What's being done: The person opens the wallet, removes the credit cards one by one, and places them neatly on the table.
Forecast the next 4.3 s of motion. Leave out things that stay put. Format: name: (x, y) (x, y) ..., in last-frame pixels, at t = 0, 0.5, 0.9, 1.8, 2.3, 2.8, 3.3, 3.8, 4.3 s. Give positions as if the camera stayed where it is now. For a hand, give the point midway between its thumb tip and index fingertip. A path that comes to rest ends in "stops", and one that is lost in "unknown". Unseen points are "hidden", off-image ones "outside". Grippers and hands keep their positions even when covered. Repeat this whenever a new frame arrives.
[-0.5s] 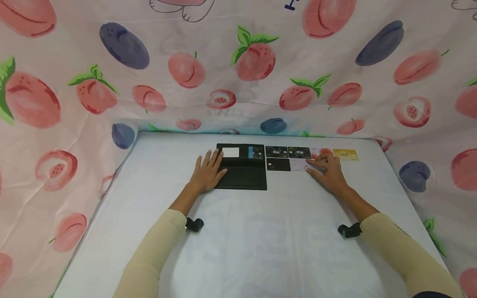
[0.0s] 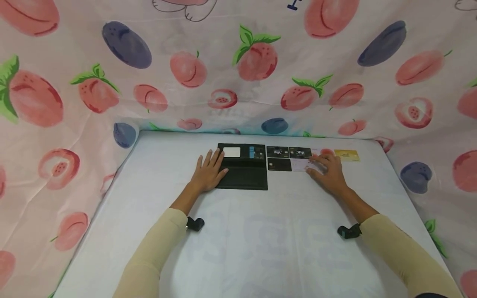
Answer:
right hand: (309, 164) (291, 159) (278, 155) (264, 151) (255, 151) (251, 152) (251, 153) (251, 153) (259, 153)

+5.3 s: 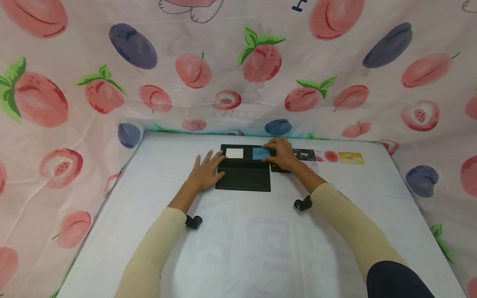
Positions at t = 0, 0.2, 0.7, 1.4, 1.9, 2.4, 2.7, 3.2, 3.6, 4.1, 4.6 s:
blue credit card: (262, 153) (263, 153) (264, 154) (273, 156) (276, 157) (282, 160) (287, 161) (295, 163) (302, 164) (309, 166) (316, 167)
right hand: (264, 154) (266, 154) (269, 155) (278, 156) (282, 157) (288, 160) (292, 161) (300, 163) (306, 164) (313, 166) (320, 166)

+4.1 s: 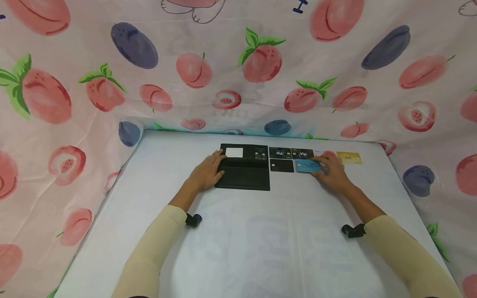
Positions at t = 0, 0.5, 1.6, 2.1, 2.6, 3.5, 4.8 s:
blue credit card: (308, 166) (315, 167) (326, 169) (329, 169) stops
right hand: (312, 166) (319, 166) (331, 168) (334, 169) (335, 170) stops

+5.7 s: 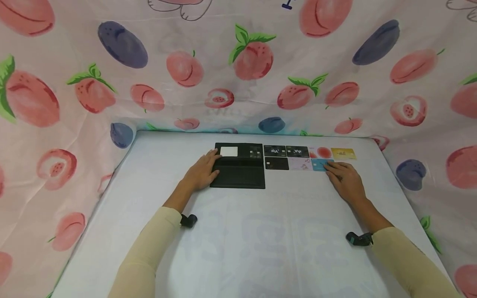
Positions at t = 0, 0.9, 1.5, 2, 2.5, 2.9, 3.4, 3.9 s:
right hand: (327, 169) (324, 167) (310, 165) (299, 164) (288, 161) (280, 158) (270, 155) (261, 152)

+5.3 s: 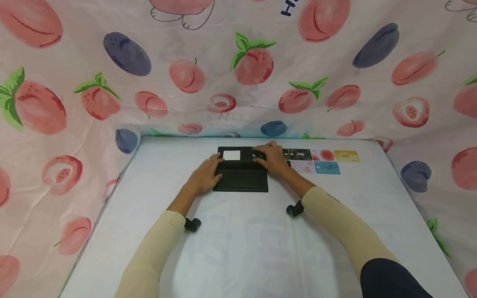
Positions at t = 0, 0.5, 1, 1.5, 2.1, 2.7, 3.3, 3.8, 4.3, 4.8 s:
black VIP card: (258, 155) (258, 155) (259, 155) (260, 155) (261, 155) (261, 155) (265, 156) (272, 159) (280, 162) (287, 165)
right hand: (254, 154) (254, 154) (258, 154) (261, 155) (260, 155) (260, 156) (267, 156) (275, 159) (282, 162) (290, 164)

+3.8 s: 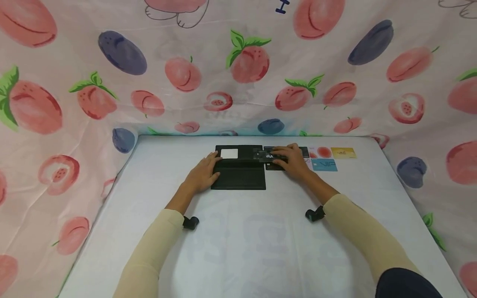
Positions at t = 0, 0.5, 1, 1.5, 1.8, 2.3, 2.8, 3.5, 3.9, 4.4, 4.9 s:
black VIP card: (269, 156) (277, 160) (284, 163) (295, 164) (299, 165) (306, 166) (315, 167) (328, 167) (334, 166) (340, 166) (346, 166)
right hand: (273, 157) (279, 160) (287, 162) (297, 164) (301, 165) (310, 166) (318, 167) (331, 166) (338, 166) (344, 167) (350, 168)

